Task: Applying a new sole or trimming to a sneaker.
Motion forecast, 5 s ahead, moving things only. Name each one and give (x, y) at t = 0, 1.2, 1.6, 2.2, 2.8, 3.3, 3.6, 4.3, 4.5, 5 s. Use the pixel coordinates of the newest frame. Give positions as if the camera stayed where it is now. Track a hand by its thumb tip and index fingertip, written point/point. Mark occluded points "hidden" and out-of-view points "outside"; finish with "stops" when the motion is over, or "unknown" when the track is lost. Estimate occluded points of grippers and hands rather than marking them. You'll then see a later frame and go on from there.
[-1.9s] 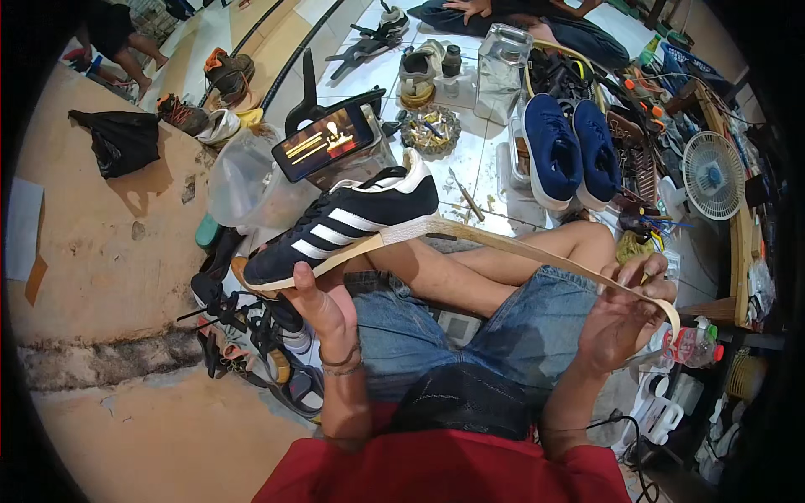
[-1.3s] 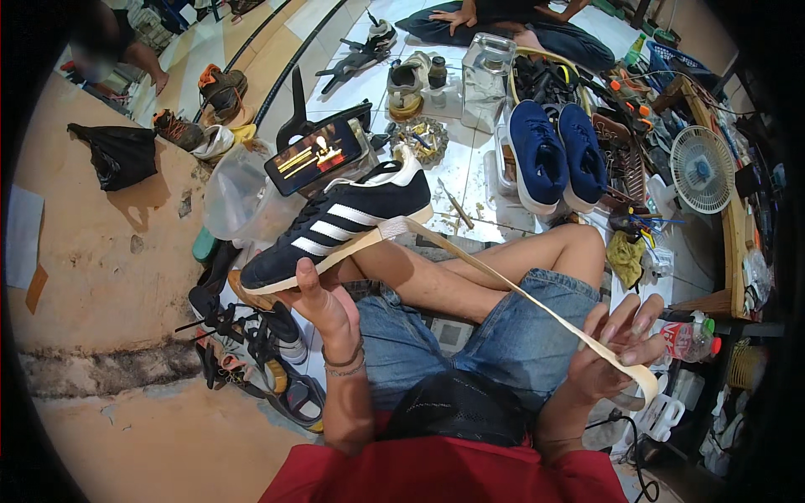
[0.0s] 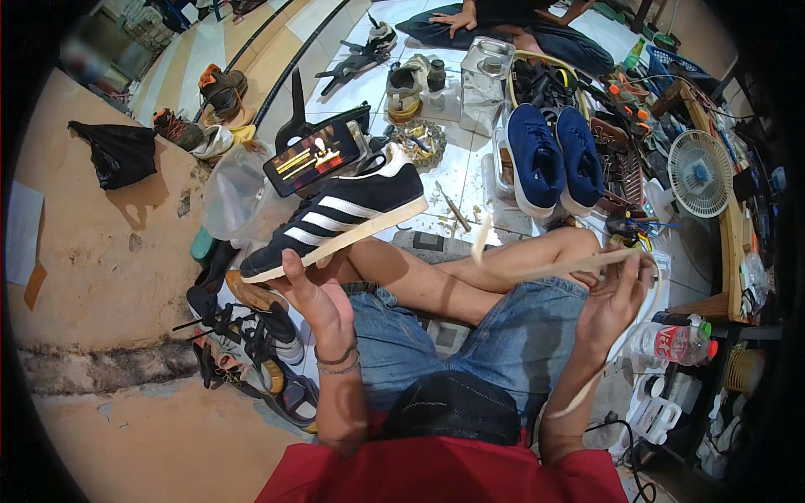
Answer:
black sneaker with white stripes: (340, 216) (394, 234) (405, 236) (403, 245) (410, 256) (408, 257) (414, 257) (426, 285) stops
long cream rubber sole strip: (591, 264) (585, 320) (562, 347) (565, 281) (520, 296) (507, 290) (506, 288) (555, 351) (545, 350) (511, 350)
left hand: (287, 252)/(266, 241) (333, 242)/(330, 230) (360, 243)/(346, 230) (361, 252)/(343, 239) (372, 261)/(344, 244) (373, 264)/(342, 247) (381, 267)/(347, 250) (398, 289)/(372, 279) (402, 292)/(364, 284) (378, 292)/(369, 260)
right hand: (638, 263)/(635, 248) (600, 351)/(597, 349) (645, 371)/(648, 370) (557, 283)/(562, 273) (478, 283)/(490, 272) (465, 283)/(480, 270) (469, 279)/(482, 268) (472, 298)/(483, 289) (466, 299)/(479, 291) (449, 302)/(460, 293)

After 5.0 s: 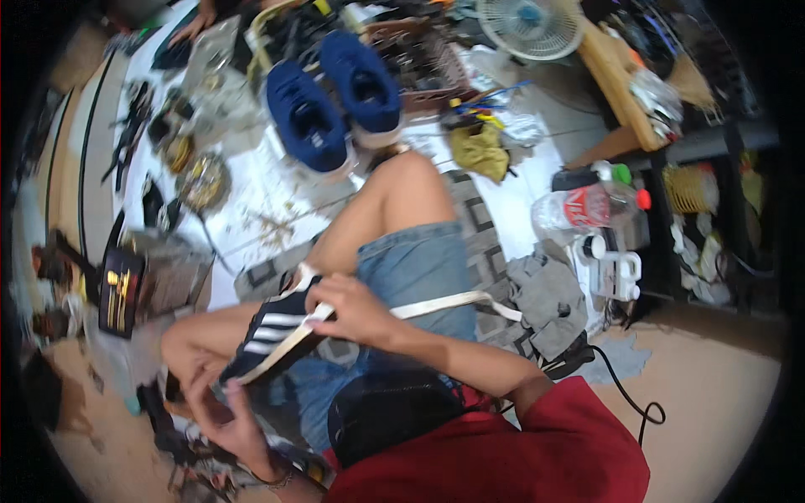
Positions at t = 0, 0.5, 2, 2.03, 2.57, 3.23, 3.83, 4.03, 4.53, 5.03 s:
black sneaker with white stripes: (277, 329) (300, 301) (303, 329) (304, 330) (299, 322) (295, 328) (296, 332) (294, 341) stops
long cream rubber sole strip: (421, 307) (424, 306) (415, 314) (416, 314) (407, 296) (384, 249) (371, 237) (376, 235) (378, 229) (377, 228)
black pen: hidden hidden (537, 114) (539, 118) (489, 224) (400, 291) (368, 290) (359, 306) (353, 288) (353, 292)
left hand: (234, 381)/(206, 362) (312, 328)/(296, 284) (332, 337)/(323, 312) (331, 338)/(321, 308) (332, 321)/(324, 283) (330, 301)/(324, 288) (330, 292)/(325, 286) stops
right hand: (314, 324)/(318, 308) (315, 315)/(320, 298) (599, 110)/(583, 107) (602, 113)/(586, 110) (514, 173)/(494, 211) (437, 206)/(437, 255) (354, 298)/(356, 290) (336, 316)/(330, 307) (325, 315)/(326, 304) (325, 316)/(327, 307)

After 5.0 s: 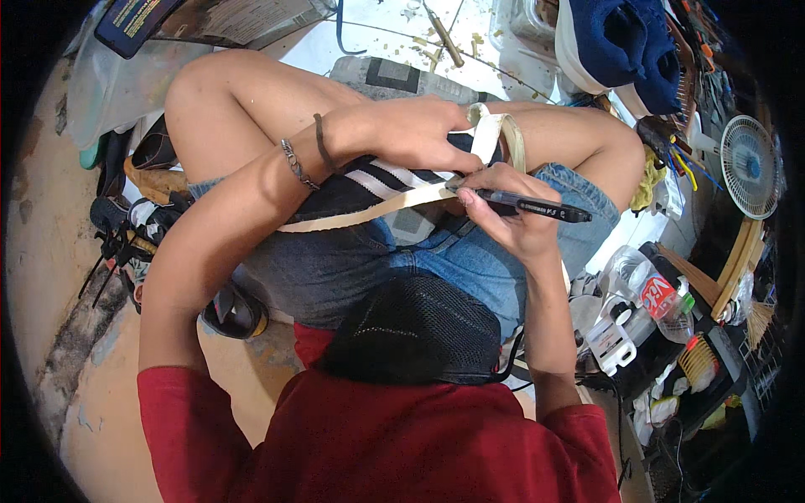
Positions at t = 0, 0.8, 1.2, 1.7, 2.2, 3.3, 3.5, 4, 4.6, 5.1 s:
black sneaker with white stripes: (375, 189) (376, 188) (375, 188) (380, 188) (382, 200) (389, 193) (387, 197) (388, 204) (383, 196) (379, 193)
black pen: (523, 204) (522, 212) (523, 207) (544, 185) (546, 166) (553, 165) (550, 165) (551, 165) (543, 185) (526, 206)
left hand: (474, 166)/(457, 145) (475, 173)/(457, 152) (474, 170)/(454, 148) (473, 170)/(460, 137) (465, 159)/(467, 123) (473, 136)/(480, 124) (467, 151)/(465, 141) (463, 154)/(462, 148) (470, 137)/(479, 110) (467, 137)/(473, 120)
right hand: (460, 196)/(469, 187) (460, 203)/(469, 197) (463, 199)/(470, 196) (501, 185)/(496, 175) (514, 161)/(505, 151) (525, 159)/(512, 148) (517, 159)/(507, 147) (510, 157)/(505, 148) (490, 180)/(489, 172) (468, 194)/(475, 190)

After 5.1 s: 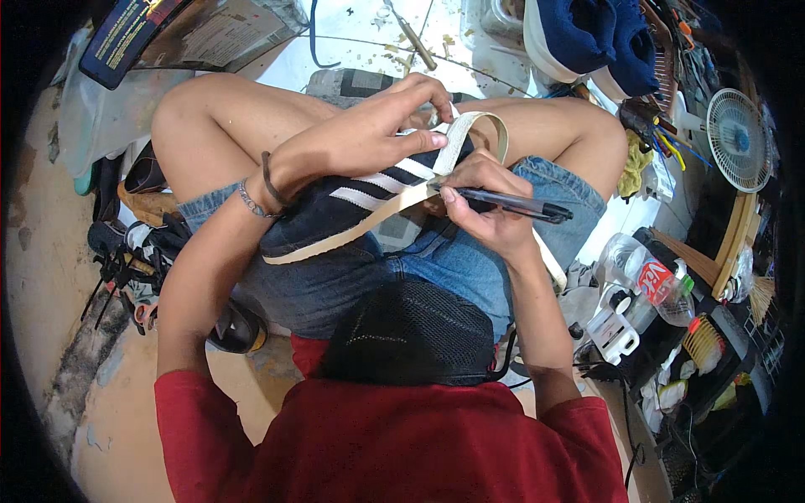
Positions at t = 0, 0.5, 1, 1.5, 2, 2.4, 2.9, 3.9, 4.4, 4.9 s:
black sneaker with white stripes: (358, 201) (359, 201) (360, 198) (362, 200) (373, 199) (383, 202) (382, 204) (367, 190) (362, 195) (361, 193)
long cream rubber sole strip: (497, 122) (505, 124) (500, 120) (499, 120) (507, 185) (513, 212) (508, 208) (462, 174) (453, 171) (454, 167)
black pen: (503, 201) (505, 202) (503, 198) (502, 197) (621, 164) (678, 217) (646, 218) (602, 221) stops
left hand: (441, 138)/(446, 120) (439, 137)/(445, 120) (438, 137)/(443, 120) (439, 139)/(446, 121) (438, 142)/(445, 130) (435, 162)/(441, 138) (451, 161)/(439, 134) (419, 156)/(406, 144) (417, 166)/(401, 136) (423, 189)/(402, 124)
right hand: (445, 194)/(452, 190) (447, 198)/(455, 194) (445, 196)/(451, 194) (445, 196)/(450, 192) (615, 142)/(574, 131) (680, 196)/(708, 188) (599, 205)/(614, 195) (446, 188)/(461, 153) (438, 189)/(457, 152) (438, 179)/(464, 150)

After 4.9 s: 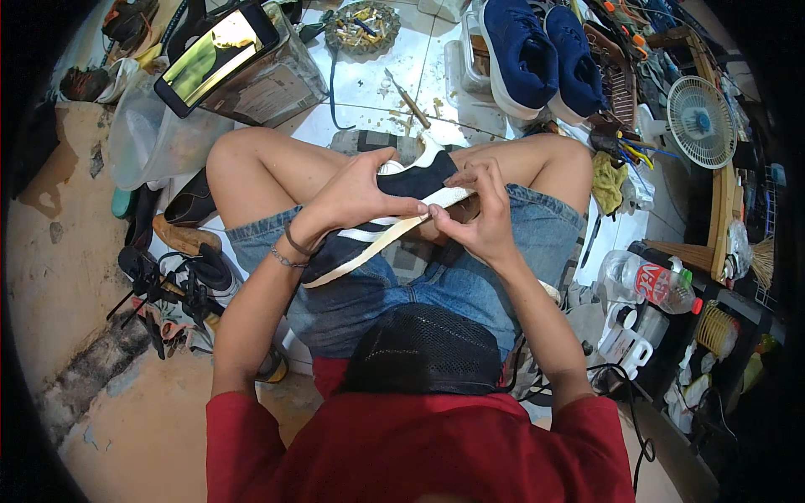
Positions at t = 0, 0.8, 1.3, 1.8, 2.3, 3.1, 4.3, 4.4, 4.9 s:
black sneaker with white stripes: (377, 224) (376, 222) (377, 221) (377, 221) (380, 216) (402, 273) (294, 222) (298, 213) (193, 185)
long cream rubber sole strip: (448, 197) (446, 194) (446, 190) (445, 189) (448, 183) (463, 220) (323, 66) (318, 71) (290, 201)
left hand: (425, 214)/(406, 171) (419, 206)/(401, 167) (418, 206)/(401, 169) (419, 203)/(405, 177) (414, 204)/(408, 177) (388, 291)/(419, 194) (193, 221)/(271, 137) (195, 213)/(257, 137) (100, 191)/(146, 81)
right hand: (436, 208)/(454, 183) (434, 206)/(452, 180) (433, 201)/(451, 175) (433, 199)/(450, 174) (449, 195)/(455, 161) (505, 251)/(505, 197) (384, 188)/(356, 79) (379, 194)/(345, 86) (353, 278)/(321, 212)

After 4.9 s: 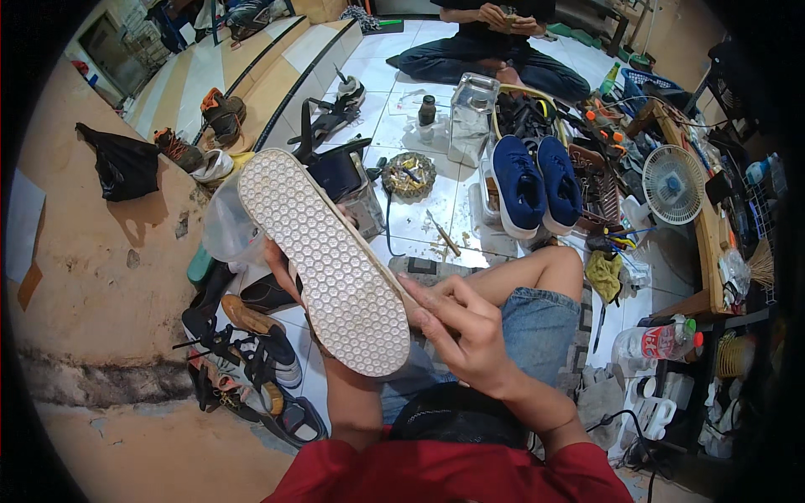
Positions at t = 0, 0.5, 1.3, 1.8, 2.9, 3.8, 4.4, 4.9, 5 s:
black sneaker with white stripes: (322, 262) (320, 267) (317, 238) (284, 236) (291, 265) (287, 266) (403, 252) (452, 277) (458, 283)
long cream rubber sole strip: (387, 274) (387, 276) (416, 278) (349, 260) (311, 258) (297, 245) (392, 195) (571, 220) (584, 215)
left hand: (251, 242)/(301, 191) (258, 248)/(298, 191) (271, 225)/(260, 198) (269, 215)/(241, 218) (300, 249)/(276, 259) (287, 249)/(269, 249) (387, 228)/(383, 200) (453, 260)/(449, 235) (458, 263)/(458, 244)
right hand: (417, 315)/(405, 277) (413, 317)/(403, 282) (427, 303)/(422, 265) (387, 303)/(372, 305) (320, 268)/(332, 275) (301, 258)/(320, 266) (432, 291)/(418, 263) (598, 247)/(578, 250) (615, 235)/(596, 240)

